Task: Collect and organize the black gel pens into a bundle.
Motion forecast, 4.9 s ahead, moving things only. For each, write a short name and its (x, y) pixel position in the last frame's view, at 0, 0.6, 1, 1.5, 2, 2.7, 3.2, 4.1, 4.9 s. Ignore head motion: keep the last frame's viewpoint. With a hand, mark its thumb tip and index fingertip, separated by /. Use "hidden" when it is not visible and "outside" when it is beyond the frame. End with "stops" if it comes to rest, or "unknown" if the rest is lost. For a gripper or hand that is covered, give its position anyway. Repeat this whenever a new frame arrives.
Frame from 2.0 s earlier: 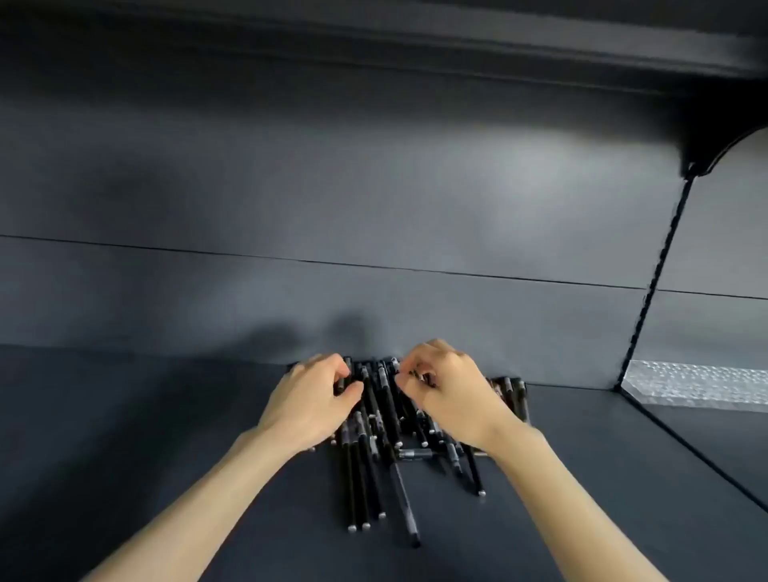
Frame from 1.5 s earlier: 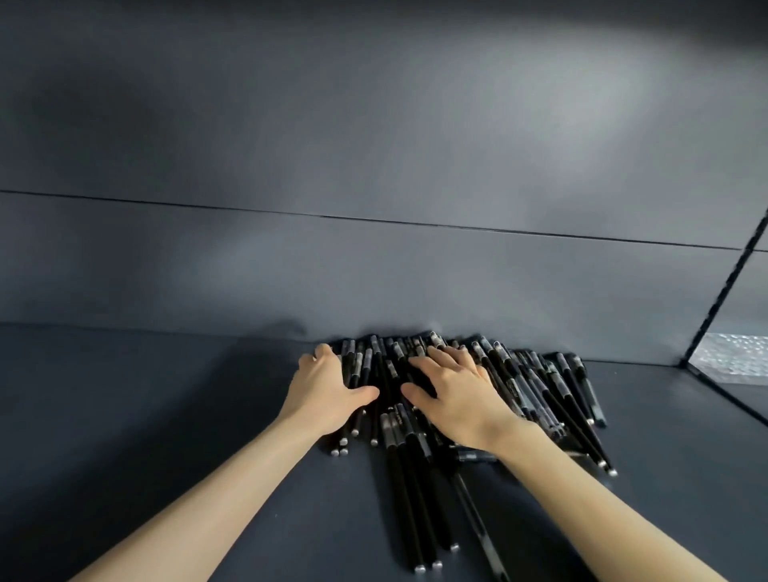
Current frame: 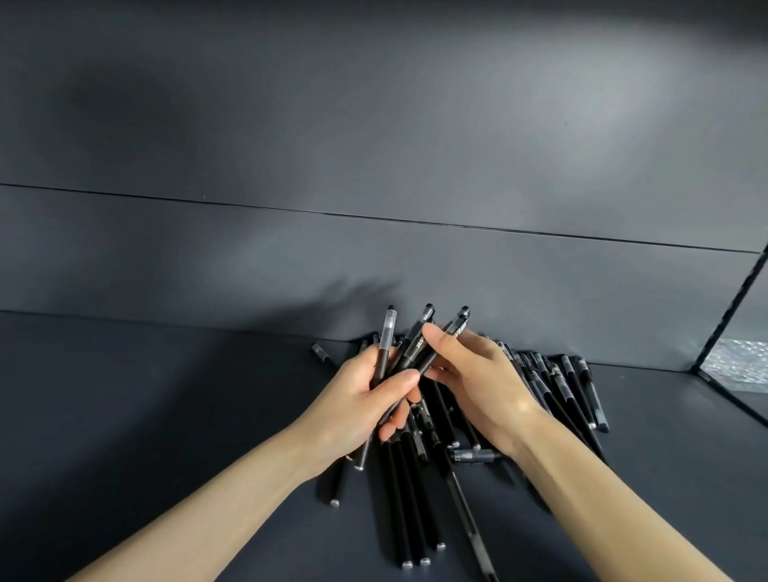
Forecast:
bundle of black gel pens: (410, 358) (452, 345) (494, 329) (482, 334) (397, 331) (445, 350) (445, 369) (436, 354) (454, 336)
left hand: (415, 370)/(416, 377) (419, 363)/(428, 380) (380, 318)/(374, 347) (435, 377)/(425, 407) (385, 406)/(373, 412) (376, 414)/(341, 370) (372, 381)/(338, 355) (399, 345)/(404, 359) (381, 312)/(403, 332)
right hand: (424, 327)/(412, 338) (454, 300)/(423, 311) (491, 278)/(469, 291) (444, 295)/(449, 323) (363, 304)/(373, 331) (419, 296)/(438, 320) (416, 320)/(418, 336) (403, 312)/(403, 332) (428, 293)/(433, 311)

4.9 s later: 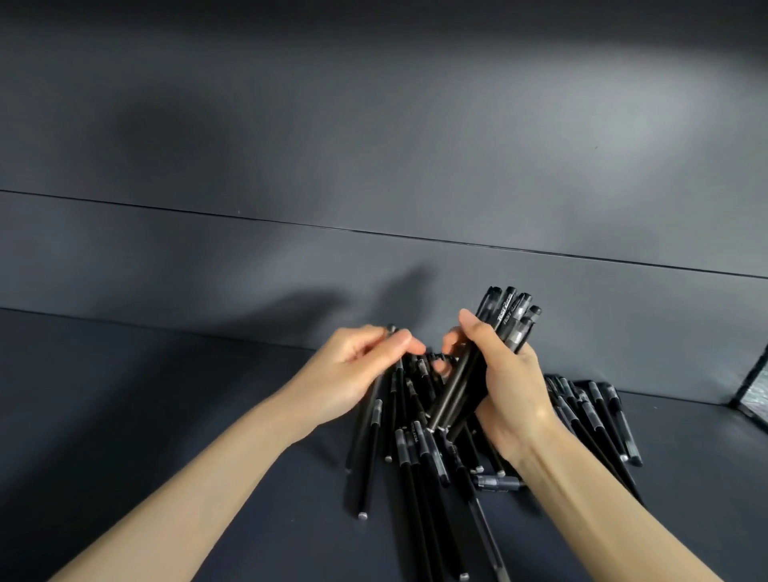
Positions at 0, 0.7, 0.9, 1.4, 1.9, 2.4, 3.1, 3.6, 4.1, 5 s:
bundle of black gel pens: (482, 358) (390, 404) (389, 421) (473, 379) (485, 396) (478, 396) (479, 399) (431, 392) (417, 383) (369, 410)
left hand: (409, 330)/(429, 351) (420, 362)/(433, 298) (433, 389)/(438, 367) (387, 367)/(370, 366) (408, 428)/(377, 410) (400, 421)/(382, 414) (386, 461)/(362, 442) (410, 346)/(414, 338) (402, 342)/(408, 333) (417, 380)/(411, 336)
right hand: (456, 312)/(460, 331) (347, 398)/(356, 408) (342, 440)/(349, 431) (424, 349)/(443, 367) (440, 370)/(459, 395) (434, 375)/(441, 390) (430, 375)/(444, 394) (380, 398)/(384, 381) (363, 389)/(368, 376) (327, 437)/(327, 416)

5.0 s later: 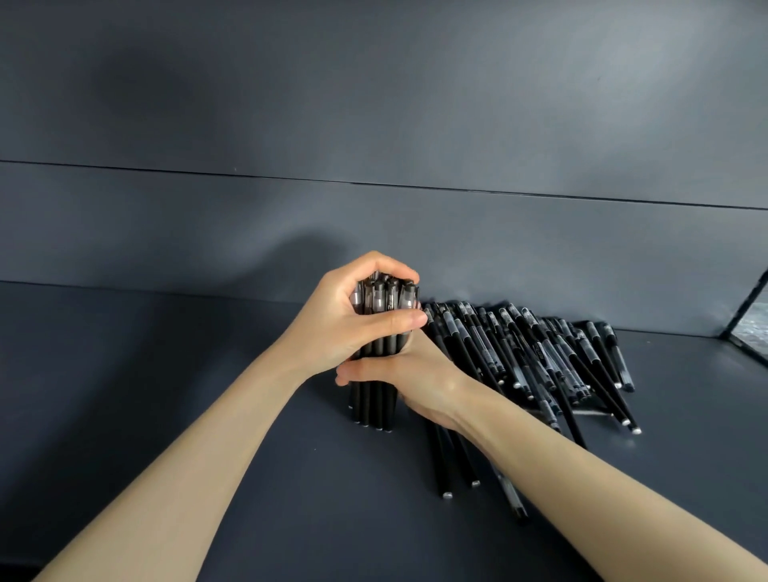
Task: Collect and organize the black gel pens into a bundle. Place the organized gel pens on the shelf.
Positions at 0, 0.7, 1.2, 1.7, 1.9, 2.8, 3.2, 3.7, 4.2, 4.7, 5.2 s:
bundle of black gel pens: (380, 350) (740, 408) outside outside outside outside outside outside hidden hidden hidden
bundle of black gel pens: hidden hidden hidden hidden hidden hidden hidden hidden (456, 424) (416, 418) (355, 385)
gel pen with translucent barrel: (509, 490) (509, 490) (509, 490) (509, 490) (509, 490) (509, 490) (509, 490) (509, 490) (509, 490) (402, 455) (350, 415)
left hand: (424, 317)/(417, 278) outside outside outside outside outside outside outside (501, 418)/(426, 376) (436, 416)/(410, 392) (383, 377)/(377, 391)
right hand: (343, 376)/(341, 358) (697, 418)/(708, 428) outside outside outside outside outside outside (539, 355)/(532, 370) (445, 360)/(445, 347) (427, 357)/(420, 334)

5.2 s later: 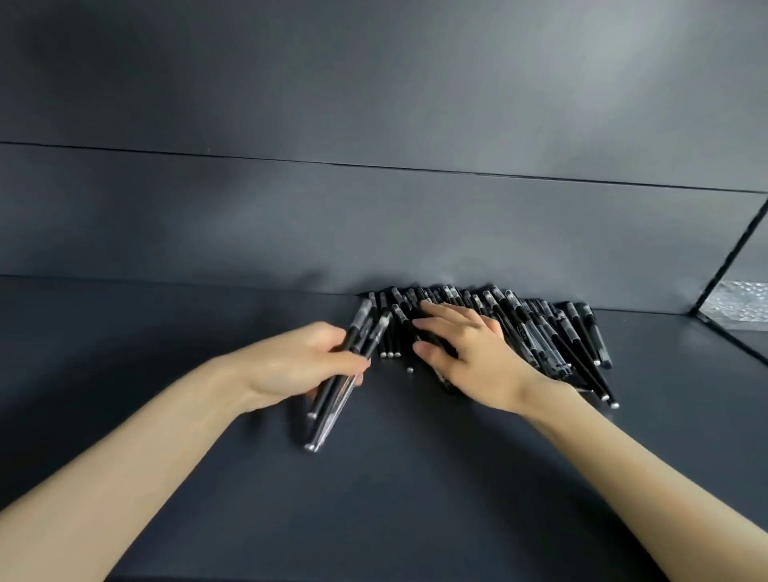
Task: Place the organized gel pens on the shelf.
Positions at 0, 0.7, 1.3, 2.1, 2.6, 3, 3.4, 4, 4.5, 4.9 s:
bundle of black gel pens: (343, 372) (381, 318) (468, 291) (460, 311) (452, 321) (451, 294) (470, 285) (468, 299) (471, 293) (526, 279)
gel pen with translucent barrel: (340, 402) (472, 395) stops
left hand: (372, 362)/(366, 377) (392, 302)/(405, 323) (426, 326)/(418, 353) (385, 334)/(363, 313) (342, 318)/(332, 325) (420, 312)/(426, 329) (448, 330)/(426, 356) (386, 346)/(379, 337) (442, 324)/(416, 305) (472, 368)/(465, 311)
right hand: (414, 341)/(407, 318) (418, 303)/(426, 314) (458, 254)/(456, 269) (435, 280)/(419, 289) (418, 294)/(404, 306) (416, 267)/(406, 292) (442, 260)/(436, 281) (441, 265)/(442, 281) (431, 268)/(453, 293) (491, 250)/(490, 265)

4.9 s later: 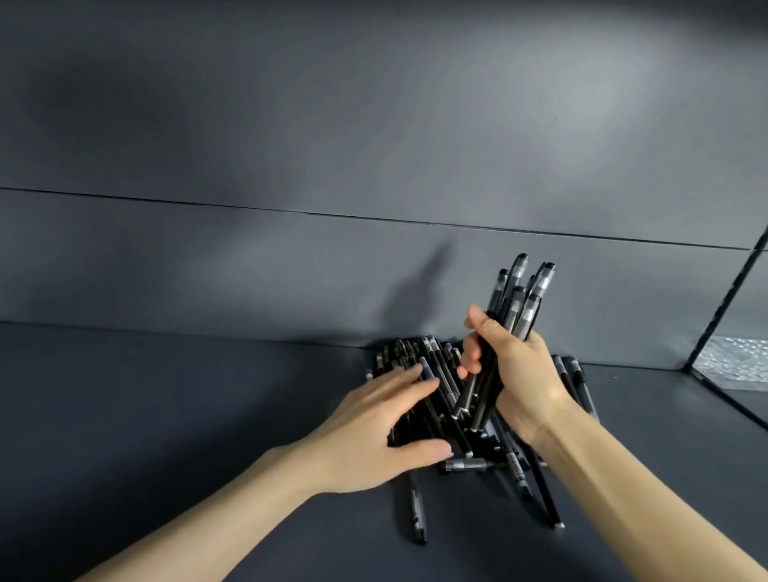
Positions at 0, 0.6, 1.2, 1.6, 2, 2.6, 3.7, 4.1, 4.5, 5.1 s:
bundle of black gel pens: (504, 342) (468, 370) (450, 376) (454, 369) (459, 373) (463, 374) (469, 371) (473, 372) (455, 379) (373, 407)
gel pen with translucent barrel: (415, 498) (297, 485) stops
left hand: (447, 441)/(442, 372) (377, 398)/(358, 367) (376, 354)/(383, 379) (364, 377)/(353, 381) (372, 430)/(367, 373) (346, 393)/(322, 380) (408, 376)/(404, 406) (390, 417)/(395, 387) (380, 360)/(376, 364) (401, 358)/(410, 314)
right hand: (467, 308)/(466, 325) (430, 335)/(437, 358) (408, 343)/(414, 368) (412, 344)/(407, 350) (422, 340)/(425, 359) (419, 350)/(422, 360) (424, 343)/(435, 357) (431, 350)/(434, 355) (414, 350)/(406, 362) (329, 432)/(340, 425)

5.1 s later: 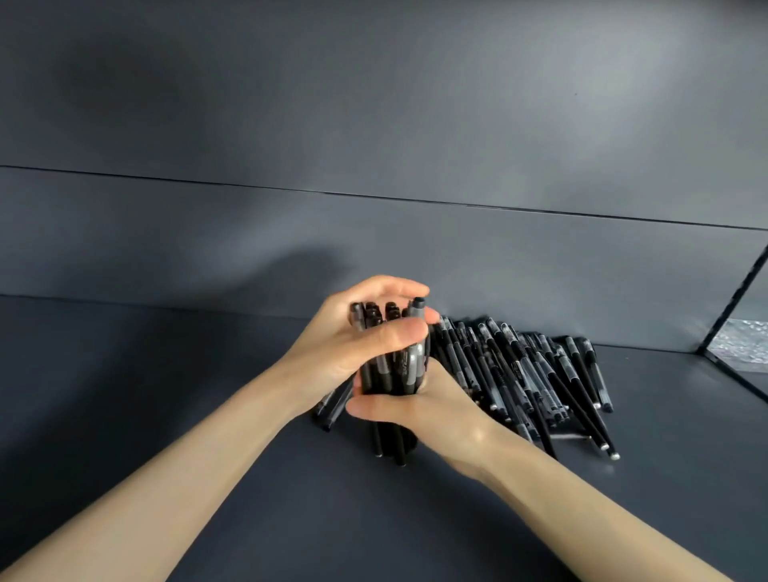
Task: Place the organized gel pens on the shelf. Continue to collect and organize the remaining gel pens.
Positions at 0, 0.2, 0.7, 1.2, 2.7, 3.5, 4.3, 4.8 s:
bundle of black gel pens: (391, 374) (396, 379) (409, 357) outside outside outside outside hidden
left hand: (419, 327)/(427, 288) (452, 370)/(446, 291) (441, 299)/(436, 268) outside outside outside outside (512, 418)/(509, 422)
right hand: (350, 399)/(360, 391) (354, 408)/(349, 387) (369, 378)/(372, 379) outside outside outside outside (584, 379)/(571, 394)

